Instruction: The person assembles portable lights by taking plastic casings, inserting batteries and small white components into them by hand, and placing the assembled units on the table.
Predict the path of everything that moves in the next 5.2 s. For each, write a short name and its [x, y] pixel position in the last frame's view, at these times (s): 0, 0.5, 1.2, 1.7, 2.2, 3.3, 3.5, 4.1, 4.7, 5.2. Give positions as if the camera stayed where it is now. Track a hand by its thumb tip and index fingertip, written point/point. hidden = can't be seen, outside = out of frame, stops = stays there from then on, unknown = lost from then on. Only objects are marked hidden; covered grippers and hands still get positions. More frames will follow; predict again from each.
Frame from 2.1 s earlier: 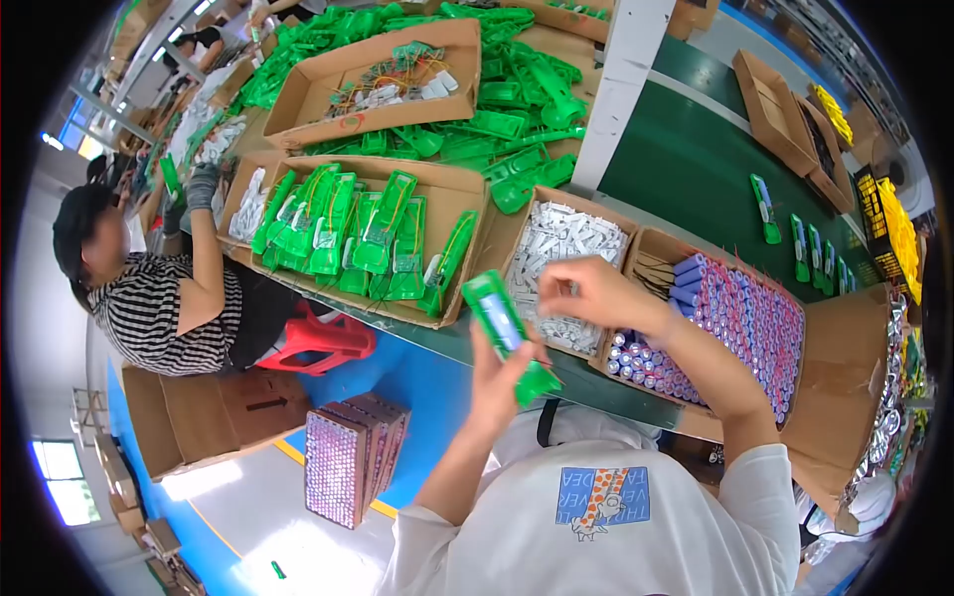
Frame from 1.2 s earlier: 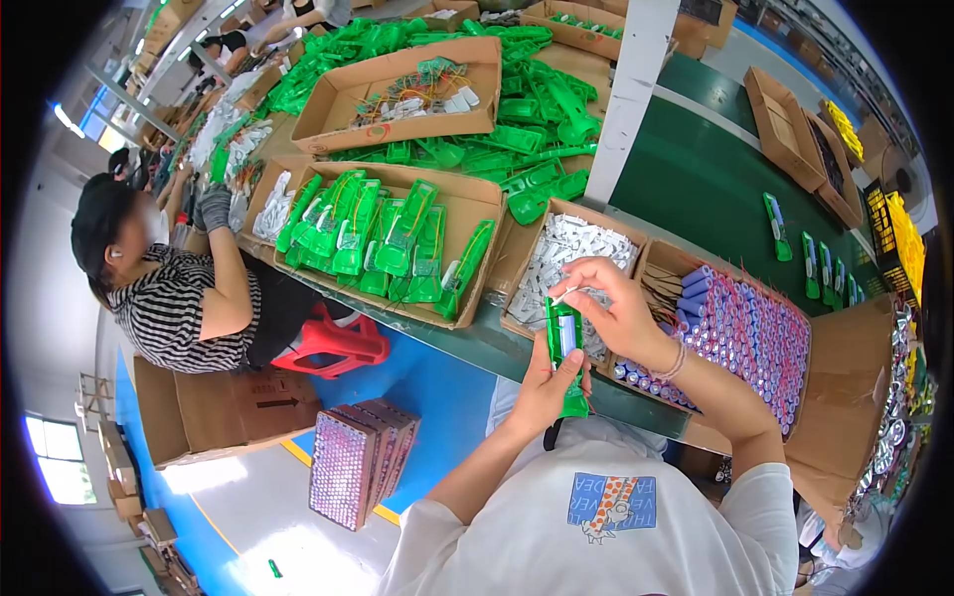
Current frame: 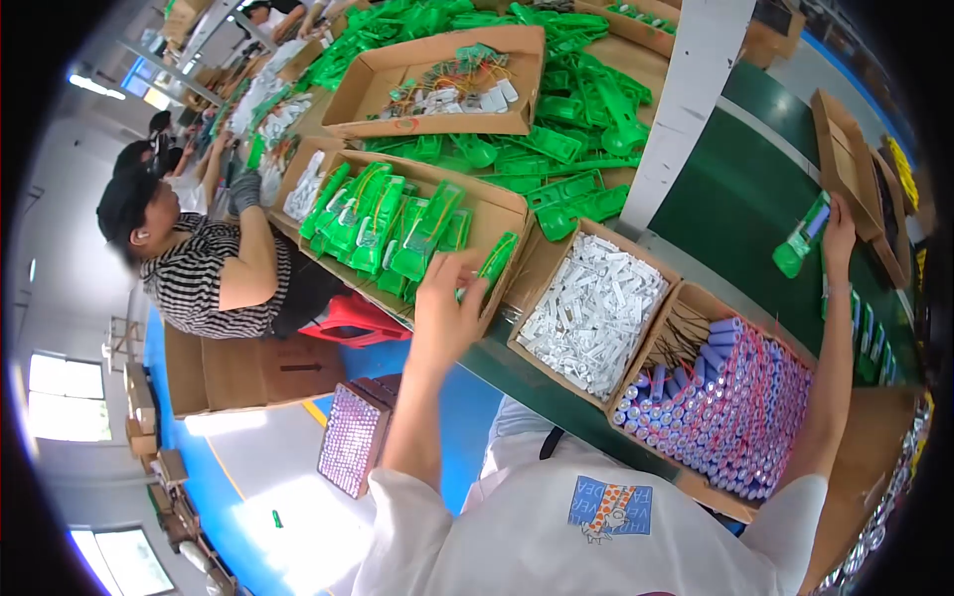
green plastic light casing: [803, 235] [829, 329] stops
green plastic light casing: [489, 271] [567, 321] [601, 360] [574, 396] [615, 401] [519, 383] [520, 389] [558, 390] [789, 229] [807, 292]
purple cylindrical battery: [815, 222] [817, 288] [817, 288] [817, 288] [817, 288] [817, 288] [817, 288] [817, 288] hidden hidden
purple cylindrical battery: hidden hidden hidden [671, 394] [684, 368] [513, 369] [516, 374] [564, 375] [805, 217] [810, 283]
small white plastic piece: hidden hidden hidden hidden hidden hidden [549, 319] [574, 343] hidden hidden
left hand: [492, 298]/[492, 270] [552, 322]/[572, 327] [595, 385]/[599, 350] [578, 418]/[589, 393] [615, 426]/[625, 396] [528, 396]/[525, 365] [528, 401]/[529, 366] [571, 401]/[573, 366] [470, 256]/[470, 234] [438, 250]/[433, 214]
right hand: [830, 207]/[826, 199] [639, 393]/[646, 341] [618, 413]/[625, 412] [653, 399]/[660, 379] [703, 377]/[705, 354] [559, 327]/[563, 321] [564, 333]/[567, 330] [593, 355]/[590, 342] [820, 208]/[816, 198] [719, 310]/[721, 284]

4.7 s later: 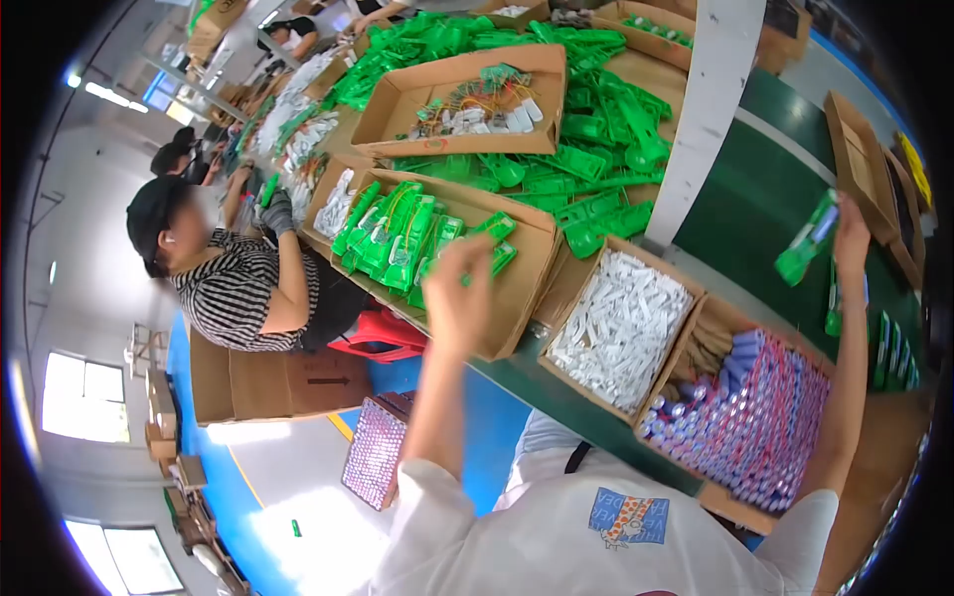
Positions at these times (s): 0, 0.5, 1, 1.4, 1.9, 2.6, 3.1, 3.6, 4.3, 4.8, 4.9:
green plastic light casing: [808, 238] [831, 320] stops
green plastic light casing: [481, 238] [483, 237] [636, 429] [631, 374] [618, 396] [616, 409] [532, 394] [584, 407] [616, 419] [808, 267] [816, 286]
green plastic light casing: hidden hidden hidden hidden hidden hidden [461, 287] [461, 287] [461, 287] [468, 260] [459, 252]
purple cylindrical battery: [823, 225] [827, 292] [827, 292] [827, 292] [827, 292] [827, 292] [827, 292] [827, 292] [827, 292] hidden hidden
purple cylindrical battery: hidden hidden hidden hidden [696, 412] [624, 393] [527, 377] [588, 392] [619, 418] [810, 258] [811, 260]
small white plastic piece: hidden hidden hidden hidden hidden hidden [587, 360] [601, 359] [624, 384] hidden hidden
left hand: [502, 274]/[502, 253] [471, 268]/[465, 234] [630, 459]/[648, 440] [637, 416]/[640, 372] [627, 426]/[635, 397] [614, 430]/[623, 384] [536, 394]/[544, 368] [595, 411]/[595, 393] [616, 448]/[630, 401] [456, 284]/[448, 256] [470, 278]/[467, 262]
right hand: [836, 215]/[833, 205] [740, 322]/[741, 297] [669, 393]/[658, 381] [663, 419]/[659, 413] [695, 403]/[702, 396] [626, 446]/[623, 415] [595, 368]/[593, 357] [612, 365]/[615, 356] [639, 387]/[644, 356] [818, 219]/[820, 216] [808, 224]/[809, 207]

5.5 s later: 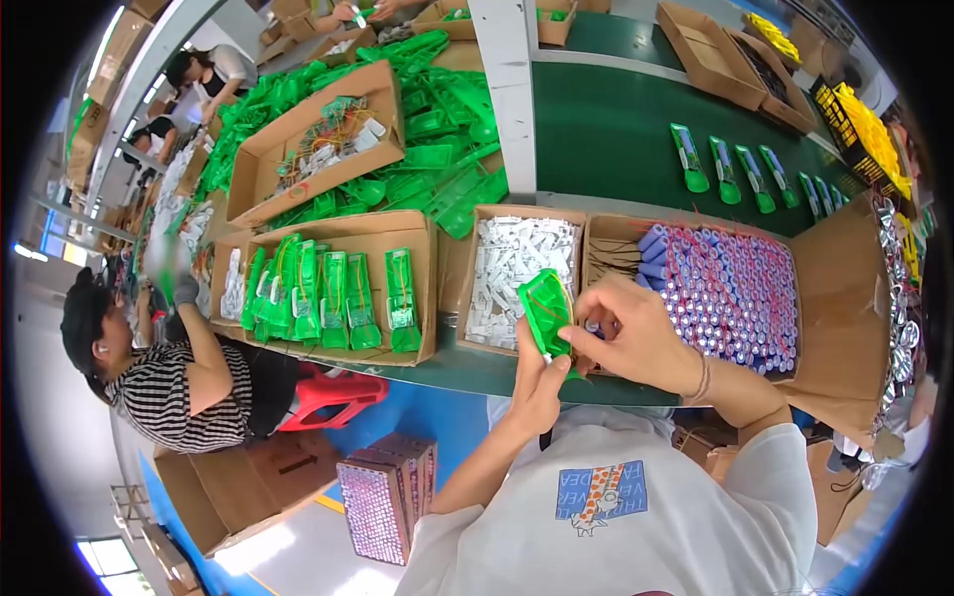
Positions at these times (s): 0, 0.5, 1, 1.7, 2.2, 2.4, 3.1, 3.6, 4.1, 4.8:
green plastic light casing: [549, 320] [535, 324] [550, 353] [519, 343] [480, 364] [506, 358] [658, 125] [676, 158] stops
green plastic light casing: [402, 299] [402, 299] [402, 299] [402, 299] [402, 299] [402, 299] [402, 299] [519, 309] [541, 338] [573, 360]
purple cylindrical battery: hidden hidden [601, 335] [519, 331] [470, 344] [503, 342] [665, 106] [676, 148] stops
left hand: [564, 351]/[556, 312] [547, 344]/[539, 318] [564, 375]/[556, 345] [544, 366]/[523, 330] [490, 357]/[485, 344] [518, 357]/[510, 342] [390, 300]/[373, 283] [536, 321]/[521, 283] [551, 354]/[539, 319] [586, 385]/[577, 336]
right hand: [570, 333]/[587, 320] [564, 358]/[577, 357] [604, 345]/[597, 316] [526, 354]/[553, 350] [503, 303]/[503, 297] [510, 316]/[505, 306] [668, 90]/[662, 87] [580, 345]/[562, 341] [578, 360]/[586, 350] [599, 360]/[580, 344]

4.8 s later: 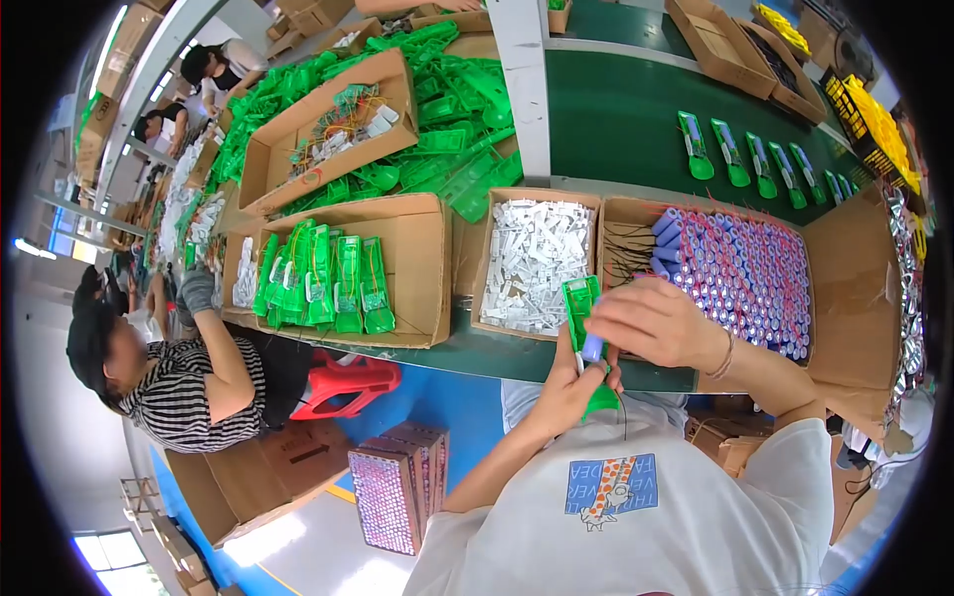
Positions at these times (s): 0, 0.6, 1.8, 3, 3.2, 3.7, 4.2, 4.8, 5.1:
green plastic light casing: [590, 341] [565, 329] [541, 334] [695, 136] stops
green plastic light casing: [376, 285] [376, 285] [376, 285] [357, 263] [358, 261] [564, 311] [556, 328] [551, 335] [560, 342]
purple cylindrical battery: [595, 343] [567, 324] [540, 315] [674, 156] [694, 129] stops
purple cylindrical battery: hidden hidden hidden hidden hidden hidden [611, 316] [626, 300] [633, 291]
left hand: [603, 367]/[593, 318] [586, 355]/[562, 320] [543, 331]/[541, 320] [368, 294]/[351, 261] [404, 279]/[375, 250] [577, 327]/[564, 290] [567, 348]/[568, 316] [560, 354]/[557, 318] [567, 360]/[565, 325]
right hand: [616, 341]/[598, 323] [536, 339]/[570, 298] [536, 268]/[530, 263] [658, 135]/[649, 121] [628, 269]/[611, 238] [589, 323]/[593, 317] [627, 323]/[614, 311] [611, 321]/[620, 304] [624, 321]/[622, 308]

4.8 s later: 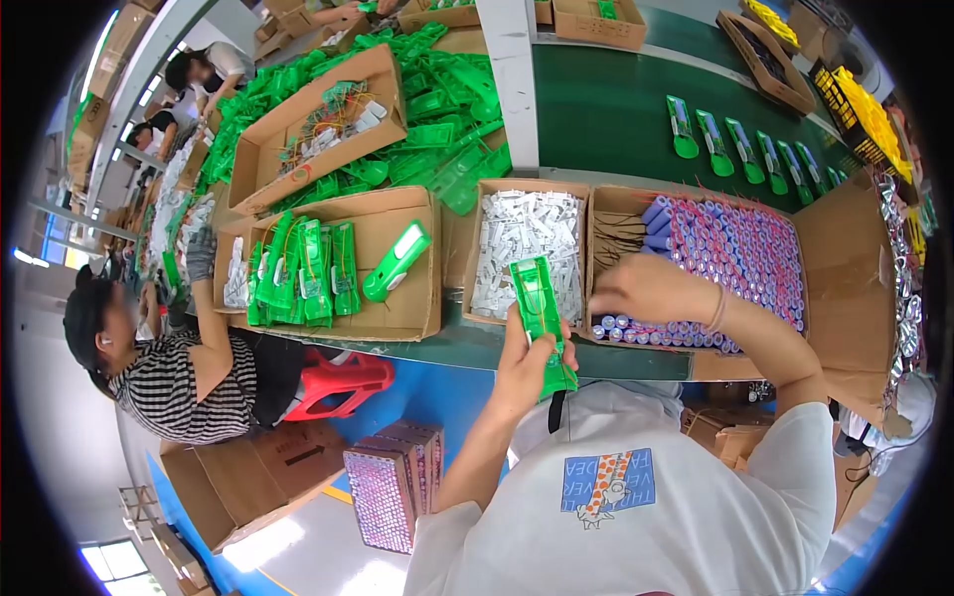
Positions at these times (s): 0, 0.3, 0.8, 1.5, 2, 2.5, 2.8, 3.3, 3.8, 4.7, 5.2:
green plastic light casing: [543, 325] [551, 332] [581, 313] [560, 310] [449, 341] [508, 340] [525, 334] [547, 329] [698, 124] stops
green plastic light casing: [396, 261] [396, 261] [396, 261] [396, 261] [396, 261] [396, 261] [396, 261] [396, 261] [356, 241] [573, 284] [552, 305]
purple cylindrical battery: [617, 289] [624, 280] [596, 311] [574, 313] [443, 330] [512, 319] [532, 317] [549, 324] [682, 121] hidden hidden
small white plastic piece: hidden hidden hidden hidden hidden [499, 289] [500, 281] [527, 273] hidden hidden hidden
left hand: [552, 342]/[547, 306] [559, 348]/[556, 313] [595, 334]/[575, 293] [579, 340]/[552, 291] [447, 345]/[451, 327] [504, 332]/[507, 326] [531, 329]/[526, 320] [555, 346]/[545, 307] [379, 266]/[371, 238] [580, 319]/[564, 275] [565, 329]/[559, 297]
right hand: [602, 308]/[611, 291] [615, 307]/[613, 294] [569, 304]/[591, 272] [564, 320]/[573, 285] [491, 304]/[491, 297] [510, 288]/[499, 283] [511, 280]/[506, 268] [549, 257]/[542, 246] [677, 93]/[670, 86] [586, 303]/[593, 294] [654, 250]/[656, 242]

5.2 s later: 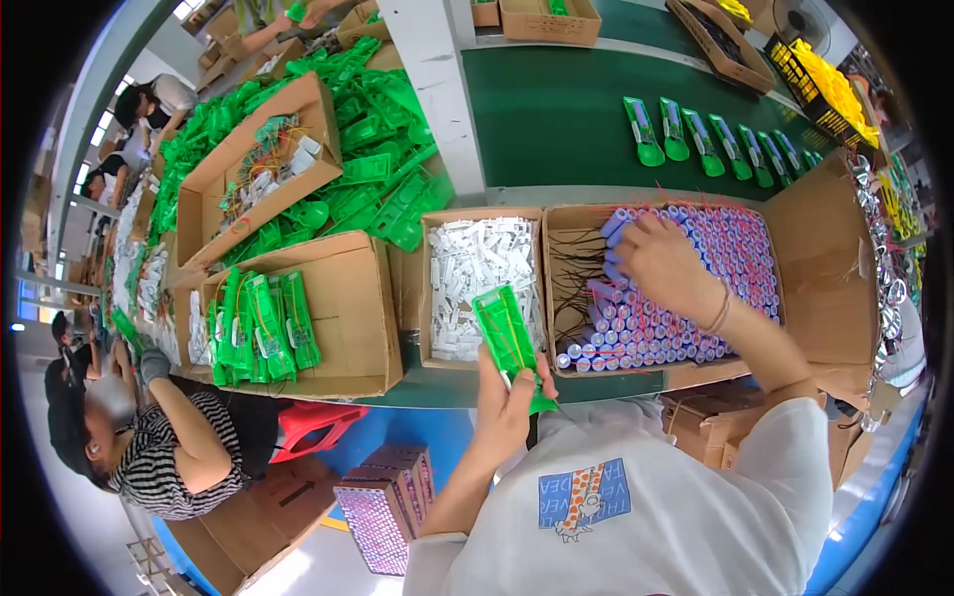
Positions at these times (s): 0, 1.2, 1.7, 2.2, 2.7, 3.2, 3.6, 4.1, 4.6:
green plastic light casing: [513, 346] [574, 358] [510, 371] [534, 370] [527, 376] [524, 374] [538, 364] [435, 400] [483, 386]
purple cylindrical battery: [622, 234] [590, 306] [501, 342] hidden hidden hidden hidden hidden hidden
purple cylindrical battery: hidden hidden hidden hidden hidden [586, 271] [527, 336] [421, 384] [479, 371]
left hand: [529, 373]/[519, 340] [582, 368]/[582, 337] [531, 384]/[522, 343] [540, 395]/[547, 360] [538, 399]/[543, 367] [534, 393]/[528, 350] [554, 379]/[542, 332] [451, 406]/[436, 375] [502, 401]/[483, 366]
right hand: [617, 274]/[618, 265] [620, 336]/[606, 321] [545, 395]/[498, 388] unknown

